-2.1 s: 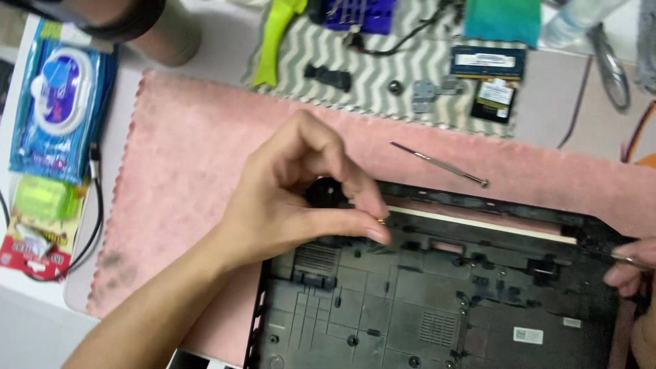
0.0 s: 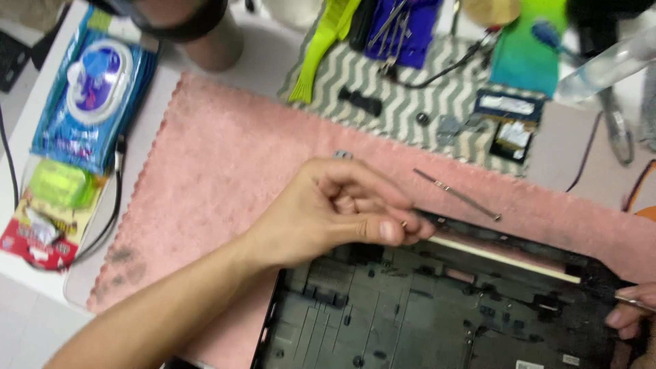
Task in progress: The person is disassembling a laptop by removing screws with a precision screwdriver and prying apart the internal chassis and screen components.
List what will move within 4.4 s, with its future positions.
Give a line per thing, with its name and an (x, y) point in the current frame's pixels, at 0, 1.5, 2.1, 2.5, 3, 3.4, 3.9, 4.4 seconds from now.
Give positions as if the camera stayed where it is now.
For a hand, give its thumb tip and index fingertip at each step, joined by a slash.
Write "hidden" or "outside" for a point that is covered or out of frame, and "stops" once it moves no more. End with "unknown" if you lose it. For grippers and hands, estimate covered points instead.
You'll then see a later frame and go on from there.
silver precision screwdriver: (638, 304) (632, 324) (636, 324) (644, 331) (640, 331) outside outside outside
left hand: (398, 236)/(412, 214) (406, 4)/outside (391, 21)/outside (417, 28)/outside (429, 30)/outside (427, 39)/(425, 11) (579, 346)/(604, 314) outside/(619, 317)
right hand: (599, 321)/(597, 310) (615, 320)/(580, 296) (632, 314)/(596, 301) (633, 325)/(597, 306) (628, 323)/(592, 307) outside outside outside

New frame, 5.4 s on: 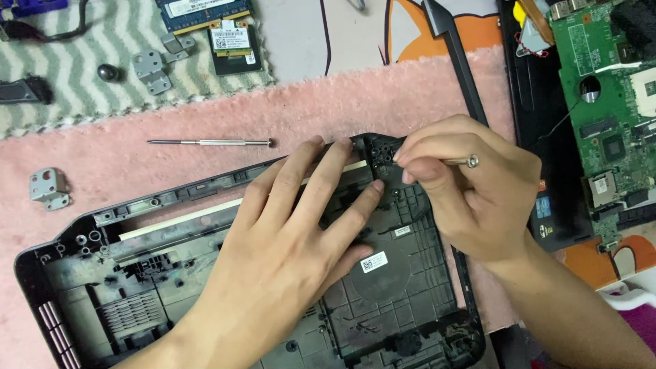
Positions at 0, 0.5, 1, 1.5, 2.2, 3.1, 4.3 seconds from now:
silver precision screwdriver: (439, 161) (446, 163) (437, 159) (434, 161) (438, 157) (422, 170) (427, 164)
right hand: (411, 161)/(402, 158) (423, 158)/(408, 157) (412, 154)/(401, 162) (411, 155)/(399, 161) (417, 153)/(403, 159) (393, 161)/(391, 166) (399, 158)/(398, 165)

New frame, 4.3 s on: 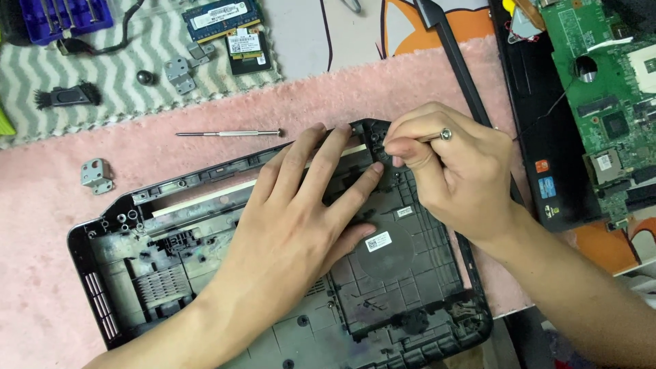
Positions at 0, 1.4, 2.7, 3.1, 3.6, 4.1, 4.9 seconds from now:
silver precision screwdriver: (418, 139) (425, 131) (420, 127) (428, 122) (450, 115) (451, 119) (428, 128)
right hand: (392, 135)/(392, 143) (400, 126)/(399, 143) (402, 127)/(385, 131) (406, 119)/(393, 124) (426, 115)/(414, 117) (432, 112)/(429, 119) (406, 125)/(403, 132)

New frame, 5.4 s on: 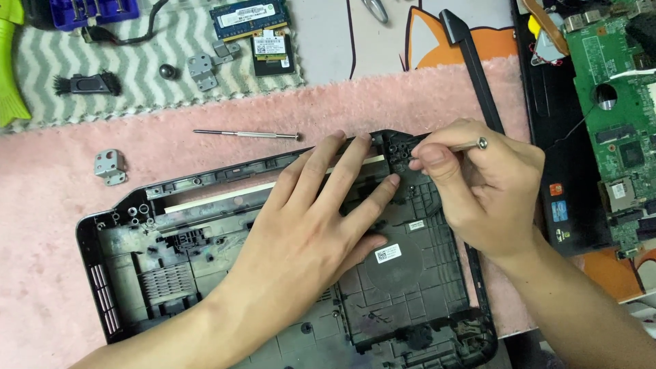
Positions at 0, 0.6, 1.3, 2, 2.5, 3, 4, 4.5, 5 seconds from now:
black laptop bottom case: (300, 278) (301, 278) (303, 295) (261, 358) (306, 297) (306, 298) (231, 343) (184, 344) (172, 340)
silver precision screwdriver: (447, 150) (446, 144) (483, 125) (493, 166) (461, 196) (382, 227) (229, 287) (165, 249) (177, 251)
left hand: (384, 239)/(392, 177) (385, 238)/(392, 177) (371, 257)/(371, 199) outside outside/(60, 349) (120, 340)/(108, 303) (114, 300)/(81, 280) (91, 293)/(82, 273) (84, 293)/(82, 272)
right hand: (424, 144)/(417, 150) (421, 139)/(417, 149) (487, 98)/(464, 136) (485, 151)/(471, 167) (451, 209)/(446, 170) (450, 220)/(456, 178) (231, 300)/(217, 280) (166, 257)/(152, 246) (168, 250)/(158, 244)

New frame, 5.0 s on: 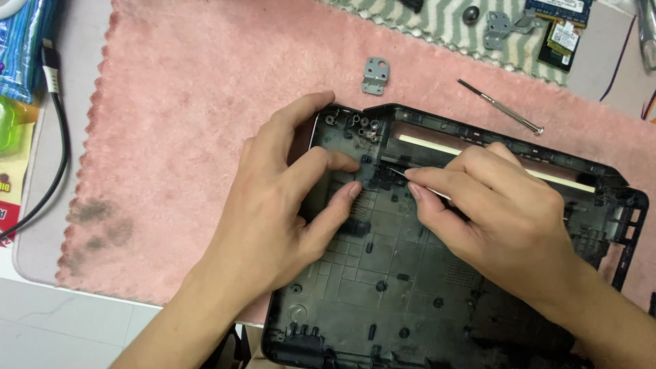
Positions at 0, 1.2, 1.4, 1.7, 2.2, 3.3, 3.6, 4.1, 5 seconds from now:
black laptop bottom case: (453, 271) (464, 280) (470, 282) (482, 285) (482, 280) (483, 281) (483, 281) (486, 286) (502, 296)
silver precision screwdriver: (428, 189) (409, 180) (410, 179) (442, 196) (486, 187) (480, 170) (477, 172) (458, 178) (519, 174)
left hand: (354, 187)/(351, 167) (328, 161)/(319, 117) (323, 157)/(333, 126) (326, 152)/(343, 119) (346, 167)/(337, 120) (330, 132)/(376, 151) (333, 134)/(377, 155) (333, 137)/(381, 150) (358, 169)/(393, 164)
right hand: (416, 183)/(410, 174) (411, 188)/(413, 188) (412, 190)/(414, 190) (424, 185)/(424, 184) (449, 170)/(453, 163) (444, 169)/(449, 157) (441, 170)/(444, 160) (427, 176)/(430, 172) (493, 164)/(482, 161)

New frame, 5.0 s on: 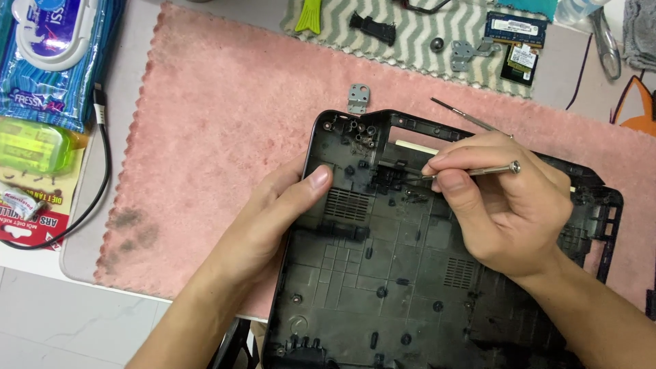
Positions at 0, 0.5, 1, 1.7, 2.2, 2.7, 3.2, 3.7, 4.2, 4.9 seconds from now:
black laptop bottom case: (454, 274) (453, 274) (449, 271) (448, 270) (449, 270) (449, 269) (441, 270) (434, 271) (428, 269) (422, 268)
silver precision screwdriver: (466, 172) (450, 182) (446, 167) (434, 187) (453, 172) (456, 174) (453, 182) (451, 195) (443, 185) (420, 225)
left hand: (328, 171)/(365, 170) (334, 178)/(362, 158) (345, 183)/(358, 161) (342, 182)/(355, 164) (346, 186)/(354, 163) (343, 187)/(353, 157) (337, 181)/(352, 153) (333, 181)/(350, 151) stops
right hand: (444, 165)/(438, 164) (429, 172)/(428, 169) (419, 163)/(423, 161) (417, 171)/(424, 171) (429, 169)/(446, 167) (433, 170)/(457, 176) (436, 173)/(454, 181) (428, 183)/(445, 175) (423, 181)/(433, 177) (397, 228)/(394, 206)

